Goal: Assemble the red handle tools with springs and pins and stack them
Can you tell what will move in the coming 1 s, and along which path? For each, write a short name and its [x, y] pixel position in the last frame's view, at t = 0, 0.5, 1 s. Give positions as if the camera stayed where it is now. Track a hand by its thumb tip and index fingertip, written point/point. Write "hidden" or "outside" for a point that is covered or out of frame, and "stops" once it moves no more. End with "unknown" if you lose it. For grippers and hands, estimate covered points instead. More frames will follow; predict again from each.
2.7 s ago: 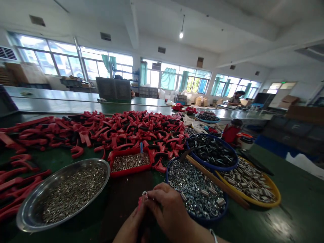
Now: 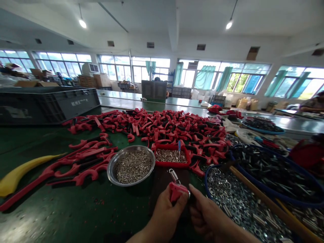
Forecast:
left hand: [187, 189]/[184, 192] [182, 182]/[181, 189] [195, 204]/[184, 195]
right hand: [190, 184]/[195, 211] [184, 185]/[185, 196] [189, 185]/[195, 218]

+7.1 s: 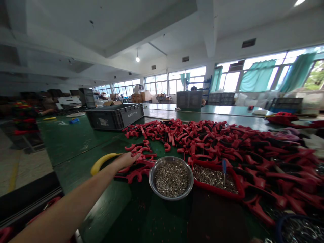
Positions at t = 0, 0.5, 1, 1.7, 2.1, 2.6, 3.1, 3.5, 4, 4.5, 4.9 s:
red and black handle with spring: hidden hidden outside outside outside outside outside outside outside [215, 242] outside
red and black hooked handle: [136, 156] hidden hidden outside outside outside outside outside outside [214, 213] [216, 215]

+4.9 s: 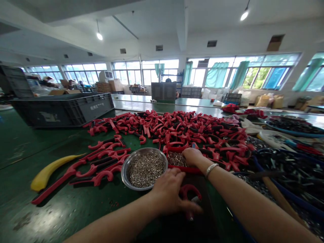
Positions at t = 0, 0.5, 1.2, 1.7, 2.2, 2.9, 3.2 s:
red and black handle with spring: [188, 213] [181, 205] [181, 205] [181, 205] [188, 210] stops
red and black hooked handle: [185, 190] [185, 191] [185, 191] [185, 191] [193, 192] [190, 193] [189, 191]
left hand: [193, 200]/[184, 171] [178, 158]/[177, 154] [185, 171]/[183, 173] [187, 193]/[186, 190] [187, 198]/[190, 195] [196, 233]/[189, 189] [196, 237]/[189, 194]
right hand: [181, 158]/[182, 154] [186, 154]/[187, 154] [204, 183]/[199, 187] [219, 207]/[205, 202] [214, 205]/[206, 205] [214, 200]/[207, 195] [203, 193]/[199, 193]

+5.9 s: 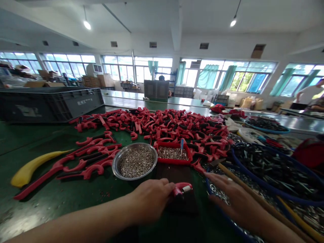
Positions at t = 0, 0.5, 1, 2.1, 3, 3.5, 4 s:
red and black handle with spring: [177, 191] [167, 183] [167, 179] [168, 181] [168, 184] stops
red and black hooked handle: [180, 186] [175, 198] [176, 194] [174, 197] [174, 199] [174, 202] [174, 202]
blue-handled pick tool: [182, 145] [182, 145] [180, 143] [186, 169] [188, 168] [182, 164] [193, 160]
left hand: [169, 200]/[179, 190] [167, 183]/[163, 185] [169, 180]/[166, 170] [166, 180]/[165, 169] stops
right hand: [216, 193]/[207, 177] [179, 175]/[180, 176] [177, 143]/[179, 141] [179, 173]/[181, 172] [179, 172]/[182, 170] [177, 168]/[180, 169] [188, 164]/[191, 164]

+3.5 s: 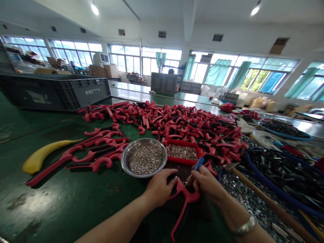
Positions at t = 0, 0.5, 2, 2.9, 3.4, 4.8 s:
blue-handled pick tool: [197, 166] [211, 164] hidden [174, 149] stops
left hand: [177, 177]/[178, 170] [177, 178]/[177, 170] [146, 158]/[147, 158] [156, 158]/[156, 159] [176, 183]/[176, 182] [180, 179]/[179, 180]
right hand: [190, 169]/[192, 170] [203, 166]/[205, 166] [159, 158]/[160, 159] [199, 180]/[196, 180] [203, 186]/[201, 186] [189, 169]/[188, 171]

